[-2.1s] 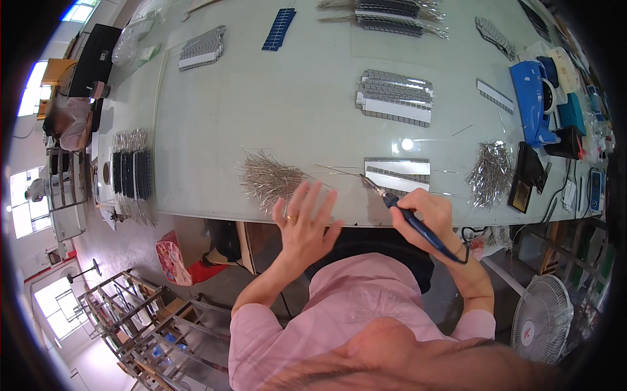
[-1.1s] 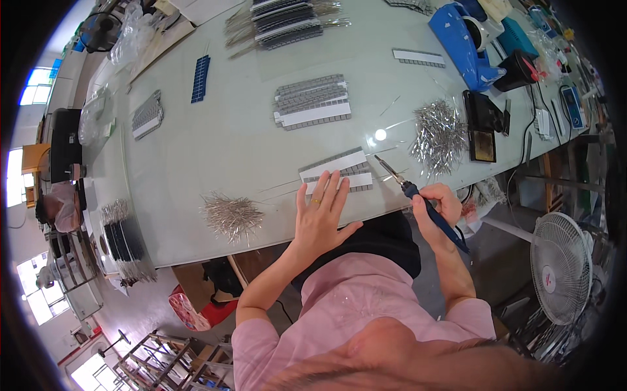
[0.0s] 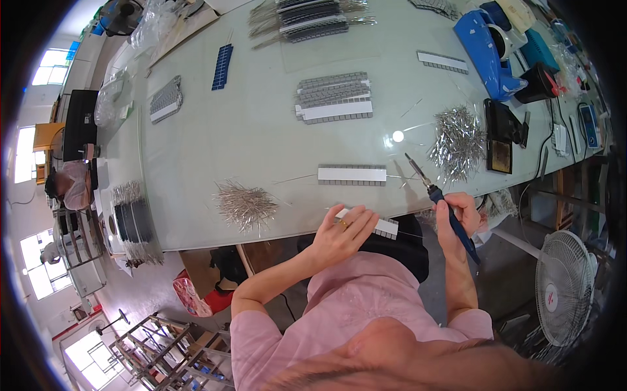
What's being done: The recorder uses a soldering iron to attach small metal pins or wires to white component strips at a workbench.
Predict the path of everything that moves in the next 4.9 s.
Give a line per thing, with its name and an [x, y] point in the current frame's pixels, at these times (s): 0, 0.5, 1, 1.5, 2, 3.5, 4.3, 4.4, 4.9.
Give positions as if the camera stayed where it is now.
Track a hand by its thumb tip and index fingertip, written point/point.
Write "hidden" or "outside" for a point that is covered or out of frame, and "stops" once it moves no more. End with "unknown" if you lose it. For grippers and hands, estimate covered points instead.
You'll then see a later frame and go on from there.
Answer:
blue-handled soldering iron: [441, 203] [458, 203] [451, 199] [382, 195] [364, 198] [441, 202] [454, 205] [455, 205] [437, 198]
white and gray component strip: [367, 223] [353, 175] [355, 176] [352, 177] [352, 177] [356, 187] [367, 191] [370, 188] [366, 183]
white and gray component strip: [352, 175] [352, 175] [354, 182] [351, 182] [351, 182] [352, 194] [366, 193] [369, 189] [365, 184]
left hand: [360, 229]/[373, 214] [353, 192]/[358, 169] [375, 209]/[363, 170] [357, 229]/[353, 214] [326, 210]/[307, 182] [354, 215]/[363, 188] [361, 198]/[365, 189] [362, 194]/[364, 184] [357, 186]/[353, 183]
right hand: [438, 202]/[446, 201] [456, 202]/[464, 201] [452, 200]/[457, 198] [378, 193]/[386, 188] [357, 198]/[363, 193] [436, 196]/[443, 196] [453, 201]/[458, 201] [454, 200]/[459, 201] [432, 195]/[438, 192]

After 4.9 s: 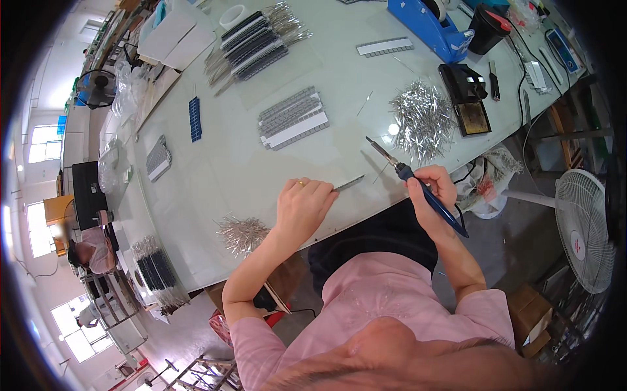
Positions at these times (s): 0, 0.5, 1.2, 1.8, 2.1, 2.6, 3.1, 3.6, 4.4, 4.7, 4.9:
blue-handled soldering iron: [414, 182] [426, 163] [421, 158] [421, 157] [396, 176] [384, 185] [412, 205] [405, 206] [380, 213] [357, 220] [349, 220]
white and gray component strip: [337, 189] [307, 146] [259, 62] stops
white and gray component strip: [337, 190] [307, 148] [259, 64] hidden hidden hidden hidden hidden hidden hidden hidden
white and gray component strip: [299, 130] [299, 130] [299, 130] [299, 134] [321, 178] [330, 191] stops
left hand: [335, 194]/[329, 192] [296, 155]/[295, 152] [250, 60]/[248, 56] [313, 165]/[309, 138] [338, 215]/[329, 182] [347, 225]/[341, 195] [350, 224]/[343, 194] [351, 225]/[343, 195] [310, 232]/[295, 212] [313, 229]/[295, 208] [315, 229]/[296, 208]
right hand: [408, 180]/[414, 176] [424, 162]/[429, 158] [418, 154]/[423, 150] [415, 155]/[422, 152] [387, 185]/[394, 172] [375, 188]/[388, 174] [408, 203]/[411, 197] [399, 205]/[403, 199] [377, 214]/[378, 206] [353, 222]/[352, 214] [345, 221]/[344, 215]

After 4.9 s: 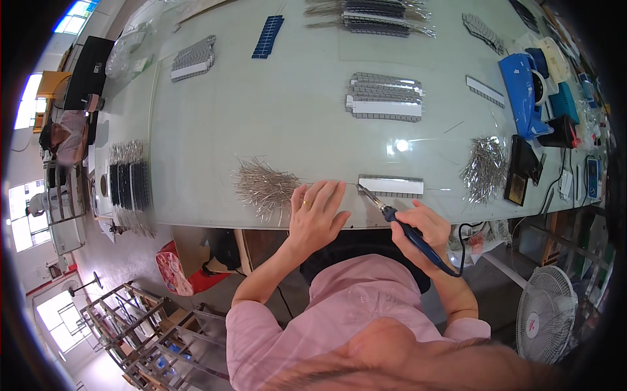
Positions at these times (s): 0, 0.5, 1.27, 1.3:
blue-handled soldering iron: [400, 223] [394, 219] [421, 213] [417, 215]
left hand: [345, 213]/[341, 184] [345, 214]/[343, 185] [386, 240]/[387, 220] [386, 243]/[387, 225]
right hand: [393, 222]/[399, 216] [389, 219]/[395, 211] [415, 212]/[423, 207] [410, 215]/[418, 210]

